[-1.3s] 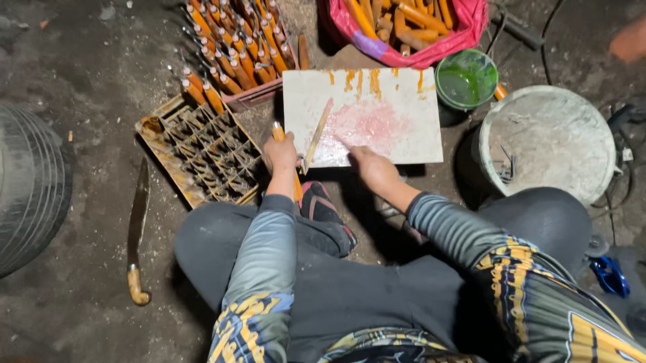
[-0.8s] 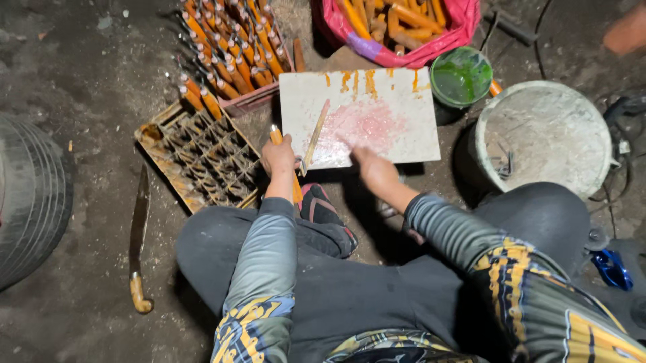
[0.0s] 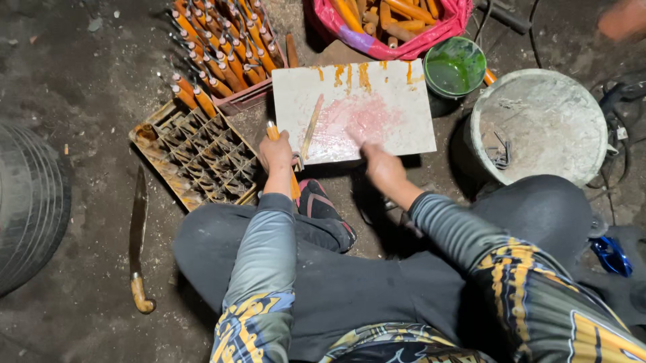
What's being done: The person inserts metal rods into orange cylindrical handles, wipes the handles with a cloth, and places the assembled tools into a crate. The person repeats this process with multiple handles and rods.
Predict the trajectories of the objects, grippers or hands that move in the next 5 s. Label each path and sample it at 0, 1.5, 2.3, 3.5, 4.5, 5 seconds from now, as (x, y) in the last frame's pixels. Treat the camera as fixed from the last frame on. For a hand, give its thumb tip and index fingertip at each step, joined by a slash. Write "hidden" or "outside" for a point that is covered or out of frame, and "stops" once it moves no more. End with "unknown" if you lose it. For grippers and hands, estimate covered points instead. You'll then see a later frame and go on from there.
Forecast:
long wooden stick with pink tip: (311, 131) (311, 131) (311, 131) (306, 134) (297, 121) (287, 138)
flat mixing stick coated in pink paste: (362, 144) (367, 137) (394, 129) (401, 122) (342, 132) (327, 133)
left hand: (287, 133)/(284, 140) (293, 129)/(287, 135) (295, 132)/(288, 137) (303, 149)/(295, 144) (296, 144)/(294, 145) (296, 147)/(294, 148)
right hand: (371, 161)/(363, 145) (374, 146)/(372, 146) (396, 134)/(393, 128) (403, 128)/(404, 123) (349, 144)/(348, 132) (335, 144)/(333, 138)

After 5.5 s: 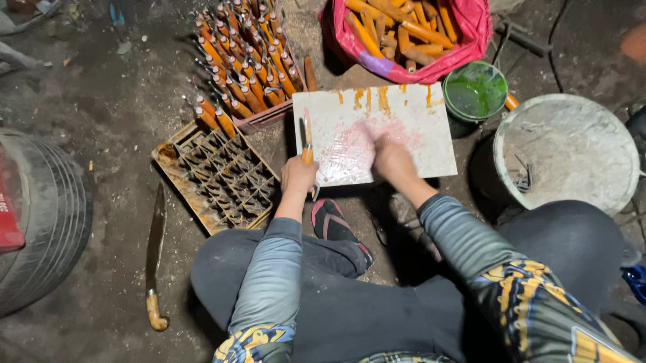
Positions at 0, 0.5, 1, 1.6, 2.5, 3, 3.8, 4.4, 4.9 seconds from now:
orange cylindrical handle with metal ferrule: (306, 179) (305, 174) (305, 172) (310, 170) (322, 173) (333, 176) (367, 185) (358, 191) (357, 195)
long wooden stick with pink tip: (310, 149) (310, 146) (308, 142) (317, 141) (344, 142) (356, 156) (396, 159) (382, 178) (376, 180)
flat mixing stick coated in pink paste: (373, 143) (337, 153) (354, 130) (419, 129) (423, 132) (412, 140) (398, 157) (378, 164) (373, 167)
left hand: (315, 159)/(311, 162) (315, 158)/(312, 161) (312, 158)/(308, 160) (319, 158)/(312, 157) (341, 160)/(334, 155) (349, 170)/(348, 165) (394, 160)/(391, 165) (376, 172)/(377, 168) (374, 166)/(371, 161)
right hand: (376, 151)/(376, 148) (347, 155)/(351, 152) (352, 140)/(350, 134) (421, 132)/(425, 133) (425, 134)/(430, 136) (417, 144)/(420, 145) (403, 148)/(395, 150) (391, 165)/(382, 167) (382, 169)/(374, 173)

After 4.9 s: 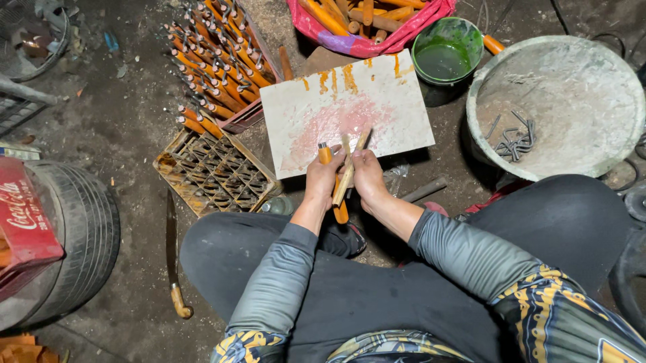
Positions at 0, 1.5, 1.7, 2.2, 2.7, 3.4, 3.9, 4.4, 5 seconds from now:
orange cylindrical handle with metal ferrule: (333, 184) (311, 170) (311, 170) (314, 167) (316, 167) (318, 169) (316, 172) stops
long wooden stick with pink tip: (351, 166) (330, 160) stops
flat mixing stick coated in pink paste: (348, 153) (363, 156) (373, 147) (372, 143) (369, 146) (365, 156) (366, 156) (369, 146) (370, 144)
left hand: (343, 153)/(343, 148) (330, 156)/(323, 154) (331, 157)/(324, 152) (334, 156)/(326, 160) (334, 158)/(328, 167) (334, 155)/(332, 160) (334, 157)/(332, 162) (329, 155)/(329, 158) (335, 156)/(328, 160)
right hand: (357, 154)/(351, 159) (373, 162)/(368, 153) (378, 147)/(381, 144) (379, 146)/(381, 145) (376, 147)/(380, 145) (373, 156)/(373, 154) (374, 161)/(375, 159) (374, 149)/(380, 149) (378, 149)/(382, 149)

